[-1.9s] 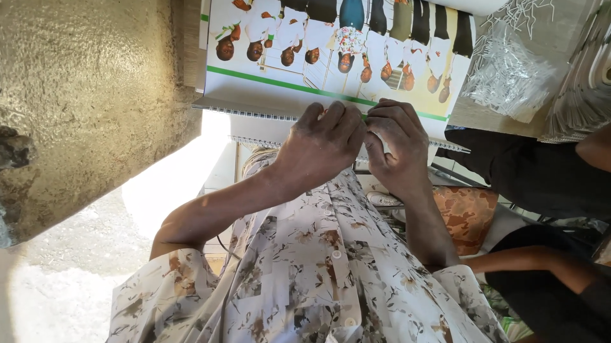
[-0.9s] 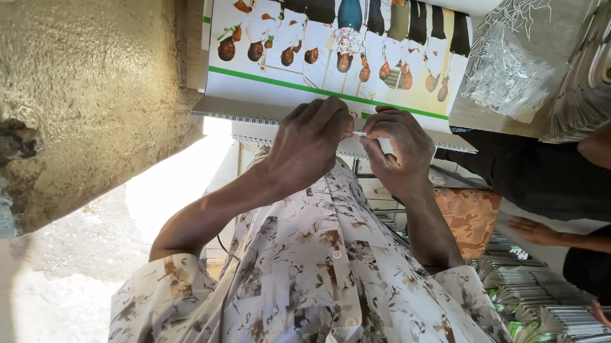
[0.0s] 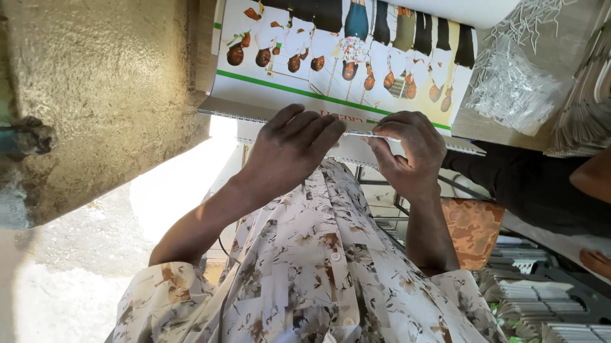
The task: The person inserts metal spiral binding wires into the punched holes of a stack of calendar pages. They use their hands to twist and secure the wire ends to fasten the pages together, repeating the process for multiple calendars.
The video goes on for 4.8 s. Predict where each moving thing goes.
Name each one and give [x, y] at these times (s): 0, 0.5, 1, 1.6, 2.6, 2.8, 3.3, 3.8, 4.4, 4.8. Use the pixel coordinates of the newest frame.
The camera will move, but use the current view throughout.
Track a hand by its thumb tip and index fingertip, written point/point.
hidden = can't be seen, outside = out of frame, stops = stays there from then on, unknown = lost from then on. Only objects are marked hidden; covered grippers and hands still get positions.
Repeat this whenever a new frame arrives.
spiral-bound photo calendar: [342, 69] [402, 39] outside hidden hidden hidden hidden hidden hidden hidden
spiral-bound photo calendar: [351, 151] [351, 151] [351, 151] [344, 71] [336, 80] [334, 80] [334, 75] [339, 70] [335, 69] [333, 67]
white wire hanger hook: hidden hidden hidden [377, 134] [341, 151] [340, 153] [338, 152] hidden hidden hidden
left hand: [326, 124]/[338, 126] [336, 68]/[342, 71] outside [317, 142]/[326, 137] [316, 135]/[319, 144] [302, 129]/[305, 142] [323, 134]/[324, 141] [341, 135]/[350, 143] [344, 131]/[350, 138] [344, 126]/[346, 135]
right hand: [366, 134]/[374, 131] [522, 67]/[521, 67] [465, 52]/[467, 52] [393, 134]/[391, 132] [359, 160]/[355, 160] [357, 155]/[352, 159] [345, 151]/[357, 144] [366, 140]/[359, 144] [357, 137]/[358, 137] [357, 142]/[361, 134]

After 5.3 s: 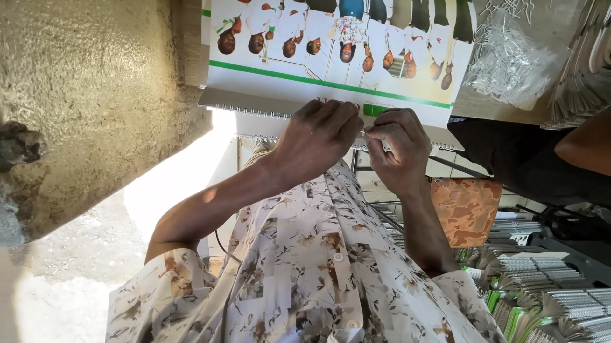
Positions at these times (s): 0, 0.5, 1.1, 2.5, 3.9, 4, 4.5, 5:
spiral-bound photo calendar: [336, 57] [342, 52] [364, 35] outside hidden hidden hidden hidden
spiral-bound photo calendar: [260, 127] [260, 127] [260, 127] [341, 65] [338, 63] [339, 63] [338, 63] [343, 58]
white wire hanger hook: [363, 132] [361, 130] [388, 107] hidden hidden hidden hidden hidden
white wire hanger hook: hidden hidden hidden hidden [354, 142] [356, 143] [340, 142] [350, 139]
left hand: [345, 116]/[348, 127] [347, 118]/[349, 119] [364, 95]/[358, 99] [308, 135]/[318, 126] [326, 129]/[325, 137] [318, 125]/[318, 134] [305, 115]/[304, 132] [323, 117]/[318, 134]
right hand: [364, 126]/[368, 134] [371, 122]/[381, 119] [400, 104]/[404, 111] [463, 33]/[466, 41] [371, 147]/[369, 149] [369, 147]/[367, 149] [356, 144]/[353, 148] [361, 142]/[367, 141]

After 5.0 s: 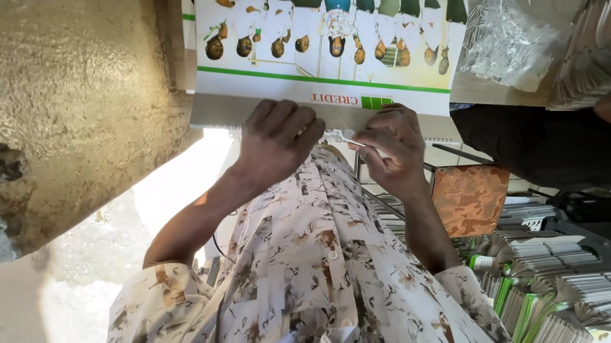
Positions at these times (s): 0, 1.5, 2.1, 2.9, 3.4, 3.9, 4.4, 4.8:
spiral-bound photo calendar: [327, 57] [328, 52] [327, 51] [326, 50] [330, 50] [338, 7] outside outside
spiral-bound photo calendar: hidden [254, 129] [254, 129] [254, 129] [254, 129] [254, 129] [340, 54] [326, 59]
white wire hanger hook: [342, 137] hidden hidden [360, 124] [367, 125] hidden hidden hidden
left hand: [312, 118]/[308, 134] [346, 112]/[353, 117] [341, 111]/[349, 117] [338, 110]/[344, 117] [358, 118]/[358, 124] unknown
right hand: [353, 140]/[359, 138] [365, 124]/[364, 119] [364, 119]/[360, 121] [358, 121]/[361, 121] [371, 118]/[375, 123] outside/[516, 7] outside outside/[521, 2]

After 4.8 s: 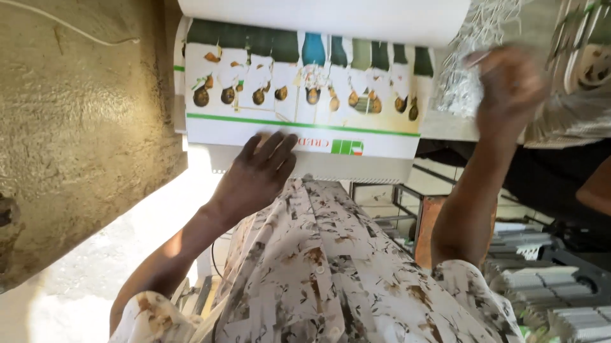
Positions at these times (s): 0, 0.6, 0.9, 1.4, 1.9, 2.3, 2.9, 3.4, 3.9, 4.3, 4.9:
spiral-bound photo calendar: [305, 100] [299, 104] [300, 105] [302, 101] [303, 99] [303, 99] [306, 96] [305, 98] [306, 96] [304, 93] outside
white wire hanger hook: [475, 58] [332, 179] [316, 176] [309, 173] [316, 171] [321, 168] [329, 165] [327, 161] [325, 157] hidden hidden
left hand: [280, 169]/[291, 156] [289, 165]/[291, 177] [289, 163]/[291, 174] [292, 160]/[291, 166] [317, 163]/[321, 170] [313, 159]/[317, 168] [310, 151]/[310, 158] [334, 165]/[330, 164] [288, 150]/[292, 154] [272, 127]/[300, 120] [317, 112]/[319, 120]
right hand: [482, 56]/[479, 59] [344, 178]/[348, 181] [325, 179]/[329, 181] [316, 178]/[329, 167] [332, 160]/[330, 163] [332, 161]/[328, 160] [335, 164]/[337, 163] [332, 163]/[337, 162] [338, 153]/[341, 151] [522, 83]/[513, 85] [430, 37]/[435, 34]

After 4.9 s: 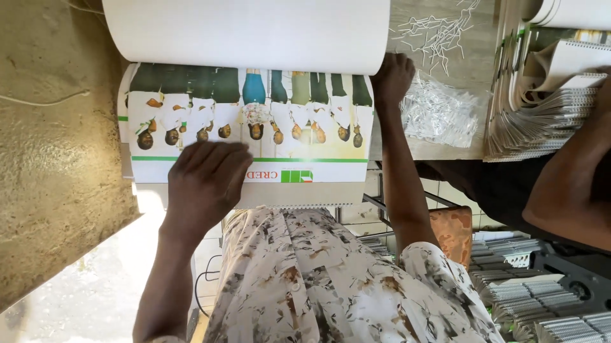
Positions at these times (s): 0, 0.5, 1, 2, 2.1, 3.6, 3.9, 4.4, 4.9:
spiral-bound photo calendar: [252, 129] [250, 132] [245, 135] [238, 140] stops
white wire hanger hook: hidden [413, 45] [327, 124] [277, 206] [277, 206] hidden hidden hidden [268, 198]
left hand: [245, 153]/[248, 160] [248, 202]/[248, 185] [241, 211]/[240, 197] [232, 199]/[238, 203] [232, 199]/[237, 203] [252, 200]/[256, 206] [251, 193]/[259, 194] [249, 186]/[261, 187] [258, 185]/[254, 194]
right hand: [380, 65]/[384, 63] [409, 40]/[405, 42] [361, 133]/[338, 119] [295, 207]/[292, 209] [295, 206]/[292, 209] [279, 196]/[272, 201] [275, 193]/[268, 196] [278, 189]/[268, 192] [274, 192]/[273, 197]

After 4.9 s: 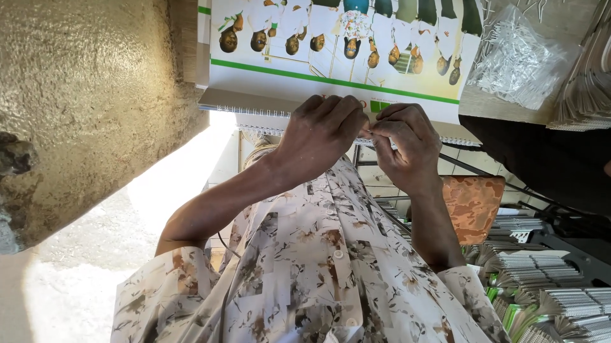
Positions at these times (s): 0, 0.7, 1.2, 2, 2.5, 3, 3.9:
spiral-bound photo calendar: [342, 55] [344, 51] [378, 28] outside stops
spiral-bound photo calendar: [260, 124] [260, 124] [260, 124] [335, 74] stops
white wire hanger hook: hidden hidden hidden hidden [438, 83] [358, 139] [348, 143]
left hand: [361, 114]/[354, 124] [339, 120]/[354, 116] [330, 49]/[377, 39] [309, 138]/[320, 132] [314, 135]/[316, 136] [316, 125]/[316, 138] [308, 121]/[307, 129]
right hand: [372, 125]/[372, 130] [378, 124]/[382, 122] [539, 18]/[528, 29] [521, 12]/[503, 15] [454, 81]/[448, 76] [377, 143]/[370, 142] [364, 144]/[359, 146]

